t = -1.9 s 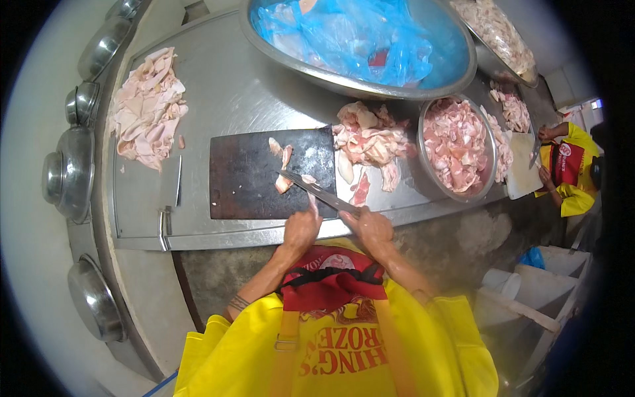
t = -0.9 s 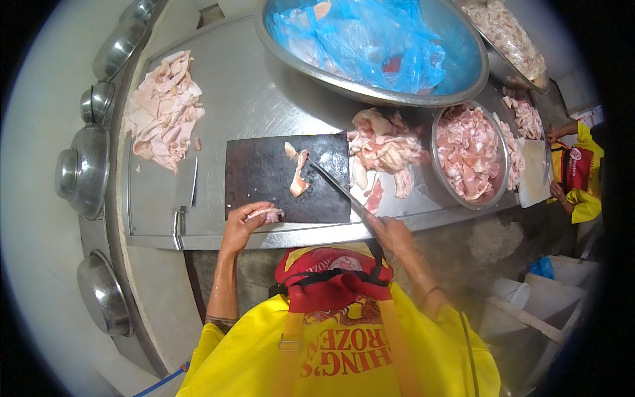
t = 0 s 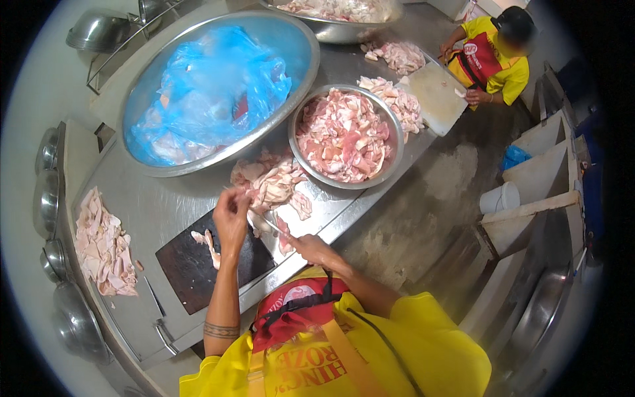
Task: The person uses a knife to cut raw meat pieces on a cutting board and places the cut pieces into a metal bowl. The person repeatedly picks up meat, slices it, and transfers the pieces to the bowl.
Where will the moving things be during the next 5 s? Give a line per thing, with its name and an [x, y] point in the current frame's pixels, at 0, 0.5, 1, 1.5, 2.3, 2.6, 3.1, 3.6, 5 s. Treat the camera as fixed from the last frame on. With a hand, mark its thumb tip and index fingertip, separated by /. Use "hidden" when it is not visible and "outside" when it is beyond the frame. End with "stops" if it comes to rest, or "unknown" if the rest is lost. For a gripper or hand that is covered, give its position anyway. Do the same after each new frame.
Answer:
long kitchen knife: [275, 228] [280, 226] [319, 225] [313, 220] [233, 256] [242, 251] [259, 228] [234, 245] [297, 212]
red meat strip with white fat: [284, 236] [284, 236] [284, 236] [255, 222] [232, 240] [233, 237] [236, 236] [233, 233] [259, 212]
left hand: [248, 195]/[244, 190] [250, 228]/[251, 218] [271, 234]/[270, 229] [258, 232]/[255, 230] [242, 252]/[248, 257] [243, 251]/[248, 255] [245, 246]/[239, 252] [240, 245]/[246, 254] [268, 218]/[258, 219]
right hand: [286, 234]/[297, 254] [305, 232]/[316, 259] [336, 232]/[338, 259] [335, 234]/[341, 258] [256, 257]/[280, 253] [264, 255]/[288, 249] [280, 234]/[300, 247] [255, 249]/[282, 249] [321, 225]/[332, 246]

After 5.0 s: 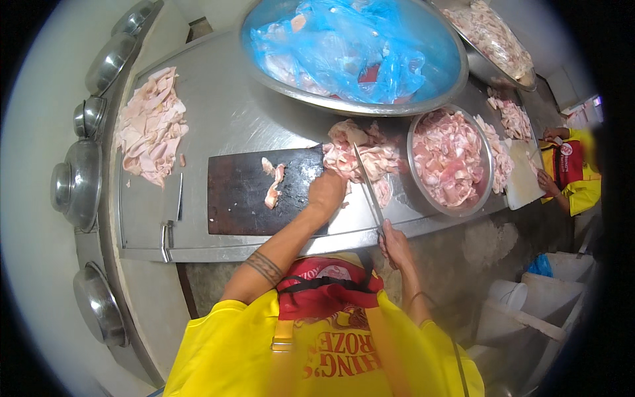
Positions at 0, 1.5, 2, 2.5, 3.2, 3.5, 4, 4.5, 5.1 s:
long kitchen knife: [372, 197] [297, 208] [306, 203] [323, 196] [314, 193] [294, 201] [295, 199] [313, 203] [340, 196]
red meat strip with white fat: [338, 176] [304, 195] [308, 189] [327, 189] [323, 186] [298, 190] [302, 188] [301, 185] [329, 183]
left hand: [341, 185]/[330, 181] [303, 208]/[300, 218] [308, 206]/[306, 213] [293, 202]/[294, 205] [317, 194]/[309, 197] [300, 189]/[285, 168] [300, 203]/[293, 204] [297, 204]/[292, 207] [297, 200]/[291, 200]
right hand: [387, 221]/[382, 244] [319, 224]/[335, 235] [325, 221]/[344, 229] [344, 212]/[358, 225] [332, 213]/[345, 228] [313, 217]/[332, 229] [314, 216]/[337, 222] [330, 219]/[353, 217] [355, 215]/[373, 221]

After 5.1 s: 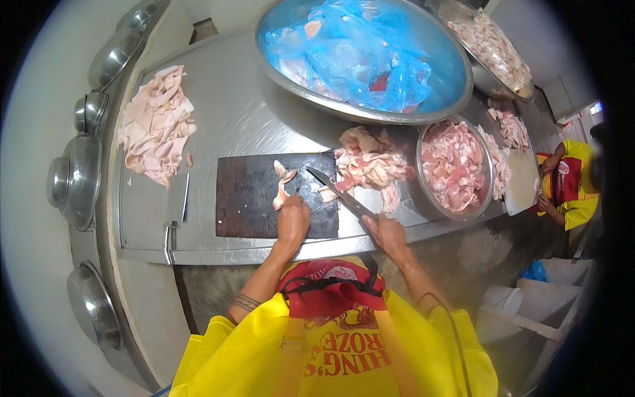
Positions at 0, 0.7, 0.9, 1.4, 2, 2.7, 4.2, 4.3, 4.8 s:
long kitchen knife: [348, 200] [310, 212] [315, 212] [313, 210] [340, 196] [316, 203] [313, 212] stops
red meat strip with white fat: [339, 188] [304, 196] [305, 198] [303, 200] [284, 212] [312, 201] [298, 205] stops
left hand: [307, 204]/[301, 203] [303, 211]/[292, 215] [299, 213]/[289, 216] [308, 222]/[300, 225] [284, 227]/[282, 222] [302, 209]/[298, 214] [287, 210]/[279, 211] [288, 211]/[280, 212] [290, 213]/[283, 216]
right hand: [364, 219]/[380, 225] [326, 226]/[345, 229] [336, 228]/[356, 227] [334, 225]/[356, 217] [358, 214]/[373, 222] [340, 224]/[352, 235] [335, 227]/[348, 251] [334, 229]/[349, 248] [338, 227]/[354, 240]

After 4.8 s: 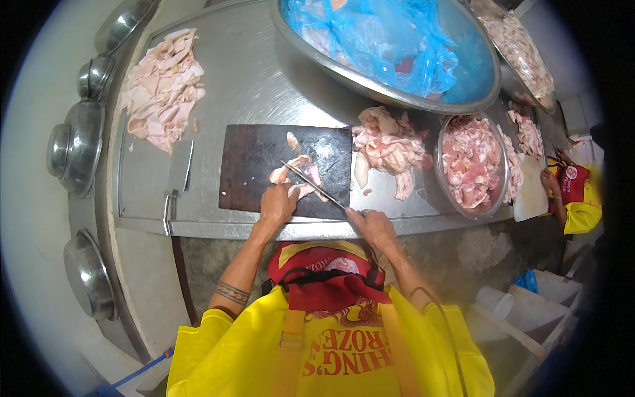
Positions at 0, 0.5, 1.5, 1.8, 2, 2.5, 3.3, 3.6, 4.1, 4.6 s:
long kitchen knife: [324, 194] [335, 195] [343, 199] [362, 197] [361, 193] [381, 208] [366, 189] [354, 182] [353, 183] [330, 197]
red meat strip with white fat: [310, 186] [313, 179] [311, 181] [342, 157] [342, 157] [348, 153] hidden hidden hidden hidden
curved strip of fat: [287, 170] [287, 170] [287, 170] [287, 170] [287, 170] [287, 170] [287, 170] [303, 153] [307, 98] [310, 91]
small white fat trimming: hidden hidden [286, 196] [260, 201] [275, 171] [271, 171] [273, 181] [297, 156] [298, 98] [301, 95]
left hand: [299, 189]/[291, 192] [305, 193]/[301, 196] [278, 196]/[274, 201] [255, 202]/[256, 202] [282, 181]/[276, 172] [348, 160]/[339, 154] [273, 192]/[270, 179] [302, 169]/[299, 146] [300, 108]/[299, 94] [382, 139]/[385, 119]
right hand: [348, 209]/[362, 224] [353, 206]/[363, 219] [367, 218]/[388, 216] [383, 215]/[399, 219] [378, 213]/[384, 226] [387, 212]/[378, 232] [379, 216]/[377, 233] [369, 205]/[369, 227] [365, 210]/[363, 235] [345, 213]/[357, 223]

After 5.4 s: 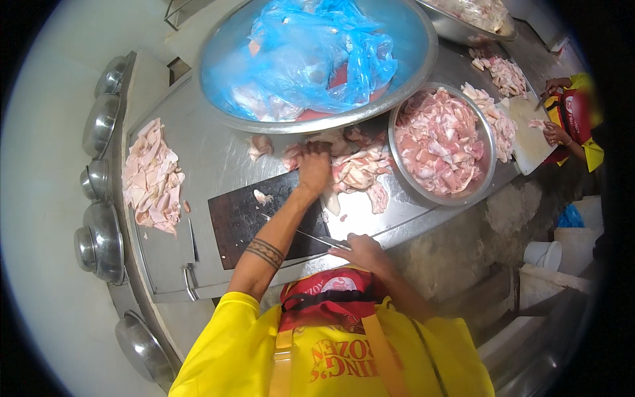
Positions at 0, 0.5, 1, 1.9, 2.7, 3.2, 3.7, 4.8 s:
long kitchen knife: [317, 238] [340, 231] [339, 220] [316, 227] [316, 229] [299, 194] [297, 221] [305, 223]
large ragged fatty meat piece: [296, 157] [282, 164] [261, 187] [292, 214] [290, 214] [263, 194] [264, 212] [269, 209]
left hand: [321, 166]/[319, 151] [276, 158]/[276, 155] [238, 202]/[233, 198] [281, 232]/[275, 221] [293, 219]/[285, 217] [260, 198]/[257, 194] [264, 227]/[252, 218] [259, 223]/[255, 226]
right hand: [330, 253]/[351, 249] [361, 251]/[367, 252] [357, 241]/[364, 244] [330, 252]/[342, 251] [331, 252]/[344, 247] [317, 218]/[330, 214] [316, 242]/[323, 233] [328, 242]/[336, 236]

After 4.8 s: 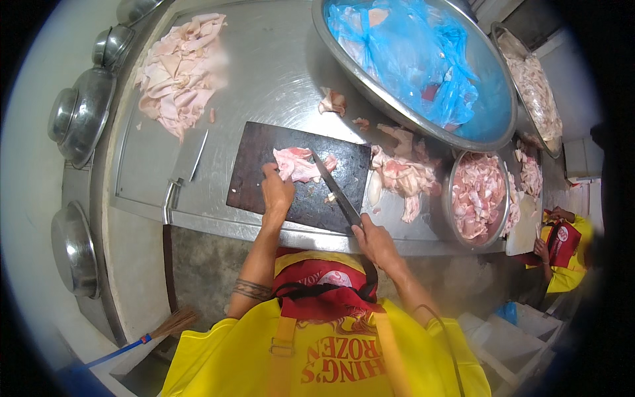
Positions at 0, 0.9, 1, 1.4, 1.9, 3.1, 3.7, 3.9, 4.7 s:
long kitchen knife: [340, 198] [314, 199] [318, 211] [334, 200] [283, 176] [378, 210] [337, 179] [322, 193] [303, 192]
large ragged fatty meat piece: [301, 165] [290, 162] [287, 157] [273, 160] [276, 160] [312, 182] [319, 178] [316, 178] [313, 181]
left hand: [289, 173]/[280, 174] [283, 168]/[276, 174] [272, 156]/[265, 162] [265, 173]/[263, 180] [263, 173]/[256, 179] [280, 197]/[279, 188] [306, 177]/[304, 186] [298, 182]/[292, 191] [299, 190]/[293, 194]
right hand: [355, 226]/[363, 223] [328, 235]/[335, 233] [333, 248]/[340, 245] [341, 234]/[346, 233] [304, 208]/[306, 205] [378, 229]/[380, 231] [347, 207]/[351, 206] [332, 219]/[339, 216] [320, 225]/[323, 222]

